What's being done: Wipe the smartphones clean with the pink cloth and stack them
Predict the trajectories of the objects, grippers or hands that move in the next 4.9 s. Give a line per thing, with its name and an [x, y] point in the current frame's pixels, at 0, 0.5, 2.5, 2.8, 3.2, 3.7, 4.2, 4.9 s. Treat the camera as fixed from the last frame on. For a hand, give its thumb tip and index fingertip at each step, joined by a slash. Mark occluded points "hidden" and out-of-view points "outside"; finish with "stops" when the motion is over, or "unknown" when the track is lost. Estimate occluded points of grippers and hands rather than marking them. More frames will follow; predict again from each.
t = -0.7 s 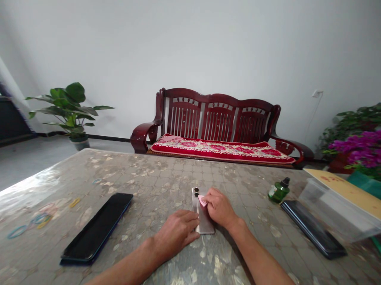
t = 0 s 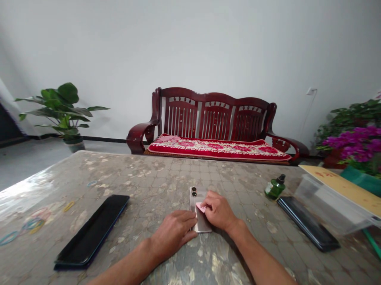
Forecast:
pink cloth: [201, 207] [195, 199] [193, 211] [202, 198] [204, 199] [217, 194] [223, 185] [216, 187]
silver-backed smartphone: [200, 212] hidden [198, 211] [200, 211] [201, 211] [200, 211] [197, 210] [201, 198]
right hand: [208, 206]/[202, 211] [200, 200]/[195, 206] [197, 207]/[195, 215] [208, 199]/[201, 203] [210, 203]/[203, 205] [220, 196]/[216, 195] [228, 189]/[224, 185] [217, 190]/[214, 188]

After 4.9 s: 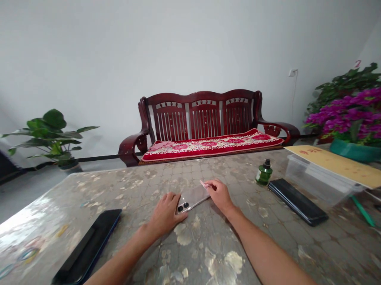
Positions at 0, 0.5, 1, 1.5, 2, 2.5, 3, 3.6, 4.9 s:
pink cloth: [205, 184] [194, 200] [194, 205] [191, 208] [193, 200] [188, 203] [193, 196] [188, 198] [207, 189]
right hand: [207, 187]/[204, 186] [200, 198]/[194, 201] [201, 203]/[195, 208] [200, 205]/[192, 211] [199, 199]/[193, 203] [194, 200]/[191, 204] [198, 194]/[195, 199] [193, 196]/[190, 201] [208, 189]/[207, 192]

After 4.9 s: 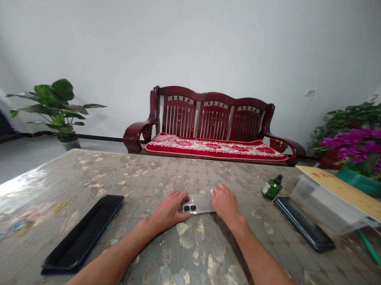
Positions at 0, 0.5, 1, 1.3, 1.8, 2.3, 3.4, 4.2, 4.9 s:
pink cloth: [213, 192] [209, 194] [202, 197] [203, 194] [217, 191] [208, 199] [215, 190] [203, 194] [206, 191]
silver-backed smartphone: [200, 203] [199, 203] [198, 203] [198, 203] [201, 202] [199, 203] [200, 197] [197, 196] [197, 195]
left hand: [185, 213]/[188, 204] [186, 212]/[188, 204] [187, 212]/[188, 203] [186, 212]/[188, 203] [187, 212]/[188, 204] [187, 211]/[188, 204] [191, 206]/[194, 201] [189, 198]/[191, 198] [189, 197]/[191, 198]
right hand: [214, 192]/[212, 196] [212, 196]/[207, 198] [206, 199]/[200, 202] [207, 196]/[201, 198] [219, 191]/[216, 193] [210, 202]/[207, 204] [221, 195]/[213, 194] [211, 199]/[203, 199] [214, 197]/[205, 197]

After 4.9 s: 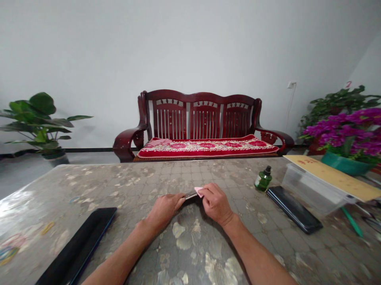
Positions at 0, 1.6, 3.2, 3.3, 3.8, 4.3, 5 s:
pink cloth: [199, 192] [193, 193] [186, 196] [196, 187] [195, 188] [193, 187] [193, 186]
silver-backed smartphone: [192, 196] [178, 184] [181, 190] [183, 189] [182, 189] [181, 188] hidden
left hand: [183, 199]/[186, 200] [177, 173]/[187, 175] [179, 180]/[189, 175] [178, 180]/[187, 174] [177, 181]/[186, 174] [174, 180]/[186, 175] unknown
right hand: [207, 196]/[199, 197] [198, 192]/[191, 188] [193, 199]/[184, 190] [199, 192]/[191, 183] [200, 192]/[191, 184] [197, 193]/[189, 186] [197, 193]/[188, 187]

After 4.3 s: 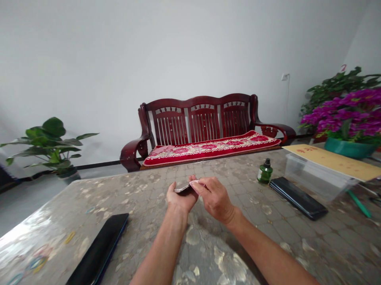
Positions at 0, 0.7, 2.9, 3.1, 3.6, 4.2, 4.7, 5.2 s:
pink cloth: [194, 185] [194, 184] hidden [217, 182] [203, 185] [204, 202] hidden hidden
silver-backed smartphone: [185, 188] hidden [207, 196] [208, 197] [206, 198] [182, 186] [186, 187] [189, 187]

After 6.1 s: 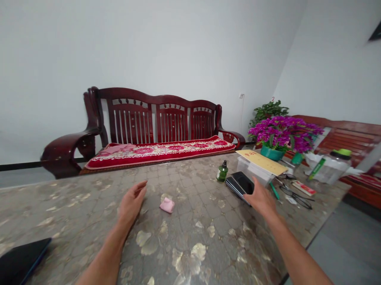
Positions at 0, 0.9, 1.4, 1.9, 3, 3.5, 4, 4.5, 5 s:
pink cloth: [167, 205] [167, 205] [167, 205] [167, 205] [168, 202] [168, 202] [168, 200] [176, 192] [175, 191]
black smartphone: [19, 263] [19, 263] [19, 263] [19, 263] [19, 263] outside outside [172, 218] [183, 209]
left hand: [146, 188]/[146, 183] [147, 194]/[150, 190] [147, 195]/[150, 190] [147, 195]/[150, 190] [94, 226]/[94, 205] outside [5, 282]/outside [142, 230]/[134, 203] [161, 222]/[155, 205]
right hand: [246, 195]/[253, 177] [237, 193]/[245, 177] [242, 197]/[243, 177] [239, 195]/[243, 177] [164, 203]/[165, 202] [164, 203]/[165, 203] [166, 200]/[165, 199] [176, 191]/[175, 189] [175, 190]/[174, 189]

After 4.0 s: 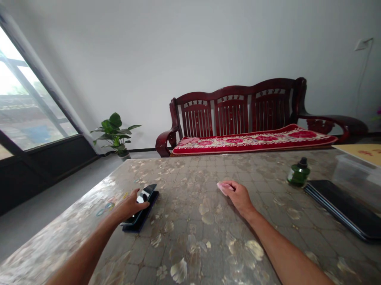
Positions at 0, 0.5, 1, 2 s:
pink cloth: [224, 187] [231, 182] [231, 181] [225, 185]
black smartphone: [141, 203] [202, 194] [216, 194] [218, 204]
left hand: [148, 200]/[141, 188] [203, 202]/[197, 181] [218, 203]/[212, 188] [213, 225]/[220, 208]
right hand: [221, 186]/[220, 185] [230, 180]/[230, 178] [230, 179]/[229, 178] [226, 185]/[224, 186]

